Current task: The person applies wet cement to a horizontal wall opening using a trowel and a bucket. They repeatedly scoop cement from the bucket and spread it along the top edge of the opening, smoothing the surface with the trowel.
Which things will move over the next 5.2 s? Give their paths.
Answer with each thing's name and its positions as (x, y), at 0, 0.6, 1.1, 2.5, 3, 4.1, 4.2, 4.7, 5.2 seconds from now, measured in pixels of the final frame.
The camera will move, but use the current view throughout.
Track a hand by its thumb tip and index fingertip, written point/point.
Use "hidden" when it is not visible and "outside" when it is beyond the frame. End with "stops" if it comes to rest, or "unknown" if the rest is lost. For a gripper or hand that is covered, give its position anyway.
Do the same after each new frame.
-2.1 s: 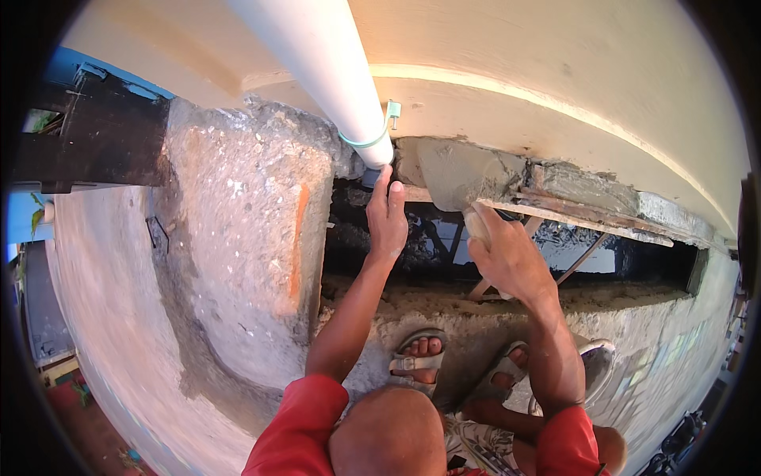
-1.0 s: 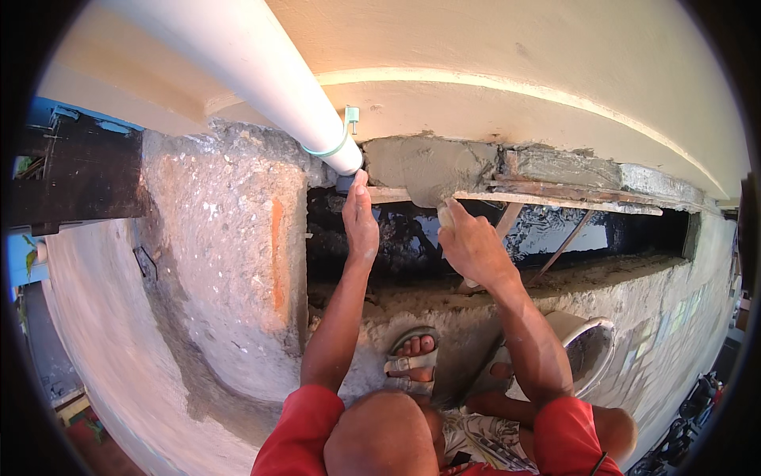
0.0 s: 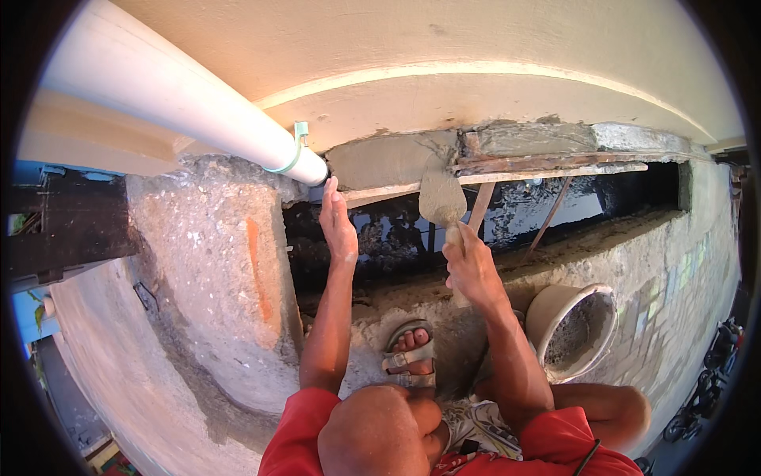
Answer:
steel trowel with wooden handle: (445, 211) (431, 206) (422, 181) (383, 223) (429, 208) (452, 180) (436, 198) (416, 197) (400, 180)
right hand: (448, 245)/(455, 231) (420, 247)/(436, 228) (410, 208)/(415, 200) (410, 228)/(401, 231) (457, 214)/(450, 222) (458, 210)/(448, 201) (440, 236)/(435, 226) (394, 230)/(404, 223) (374, 198)/(381, 204)

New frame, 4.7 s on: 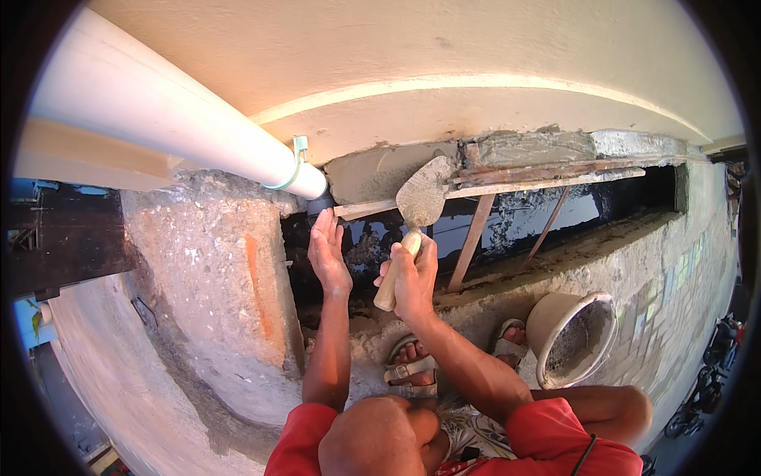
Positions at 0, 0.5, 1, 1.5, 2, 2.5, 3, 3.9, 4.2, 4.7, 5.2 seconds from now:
steel trowel with wooden handle: (419, 209) (402, 193) (380, 241) (372, 211) (429, 202) (429, 253) (430, 198) (365, 218) (371, 262) (370, 212) (381, 261)
left hand: (310, 230)/(323, 210) (308, 231)/(322, 211) (300, 233)/(322, 210) (300, 232)/(323, 209) (301, 233)/(321, 209) (300, 232)/(320, 209) (301, 233)/(321, 210) (292, 238)/(318, 210) stops
right hand: (397, 244)/(406, 236) (375, 211)/(383, 217) (362, 281)/(373, 278) (378, 246)/(388, 238) (431, 233)/(433, 237) (429, 289)/(427, 284) (415, 219)/(411, 224) (349, 246)/(355, 251) (368, 299)/(374, 299) (365, 240)/(365, 245) (384, 298)/(393, 288)

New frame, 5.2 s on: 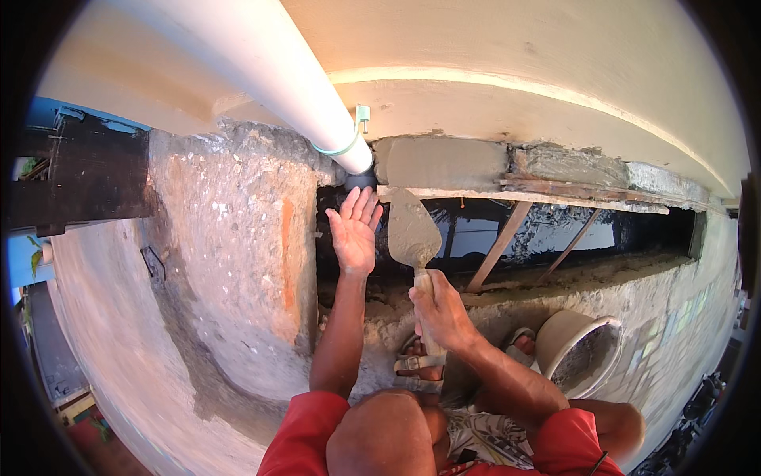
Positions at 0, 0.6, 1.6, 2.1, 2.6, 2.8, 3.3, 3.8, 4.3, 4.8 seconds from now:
steel trowel with wooden handle: (415, 248) (405, 192) (470, 245) (473, 192) (467, 221) (454, 251) (464, 185) (400, 193) (386, 235) (431, 209)
right hand: (413, 285)/(421, 277) (408, 221)/(416, 220) (460, 278)/(458, 278) (449, 208)/(447, 215) (444, 239)/(439, 247) (437, 279)/(433, 281) (445, 200)/(440, 206) (376, 215)/(379, 216) (370, 271)/(378, 268) (436, 248)/(441, 246)

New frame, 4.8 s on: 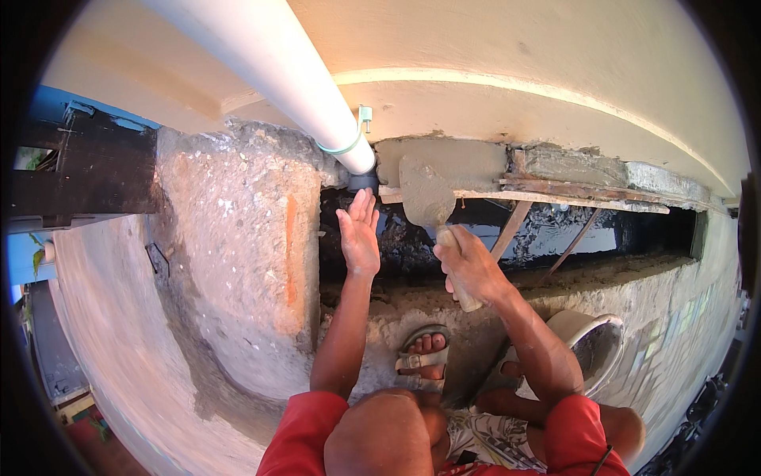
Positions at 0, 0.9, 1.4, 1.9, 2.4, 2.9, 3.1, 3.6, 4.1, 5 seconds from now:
steel trowel with wooden handle: (430, 208) (448, 178) (440, 176) (474, 168) (521, 169) (418, 203) (412, 190) (467, 193) (476, 237) (485, 243)
right hand: (436, 246)/(441, 245) (469, 202)/(475, 209) (474, 201)/(476, 198) (506, 178)/(507, 180) (557, 181)/(561, 181) (428, 242)/(427, 231) (418, 225)/(419, 218) (468, 227)/(467, 223) (470, 273)/(467, 265) (468, 281)/(473, 269)

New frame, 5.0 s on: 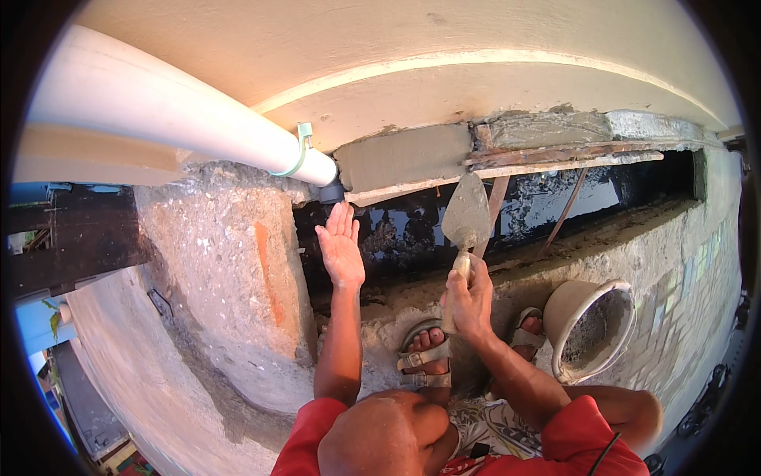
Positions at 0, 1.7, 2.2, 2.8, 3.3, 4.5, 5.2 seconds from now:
steel trowel with wooden handle: (466, 228) (560, 136) (618, 182) (610, 324) (584, 356) (546, 131) (555, 140)
right hand: (453, 271)/(459, 257) (569, 160)/(552, 136) (651, 249)/(648, 215) (620, 362)/(619, 351) (603, 383)/(598, 368) (560, 131)/(565, 134) (593, 180)/(582, 155)

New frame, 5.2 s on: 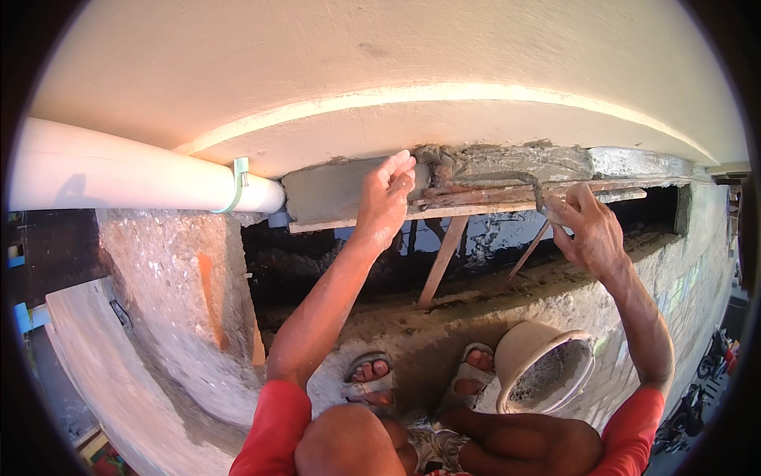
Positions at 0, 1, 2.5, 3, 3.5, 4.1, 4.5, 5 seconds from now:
steel trowel with wooden handle: (523, 182) (493, 157) (499, 154) (497, 174) (501, 152) (496, 157) (504, 157) (497, 156)
left hand: (411, 169)/(403, 154) (423, 184)/(415, 156) (422, 190)/(412, 161) (418, 192)/(414, 167) (415, 192)/(422, 173) (420, 186)/(419, 164) (419, 189)/(425, 168) (427, 185)/(421, 159)
right hand: (561, 229)/(551, 202) (532, 192)/(519, 174) (538, 191)/(529, 172) (536, 210)/(526, 189) (541, 192)/(531, 171) (531, 198)/(522, 178) (537, 205)/(530, 182) (532, 201)/(523, 181)

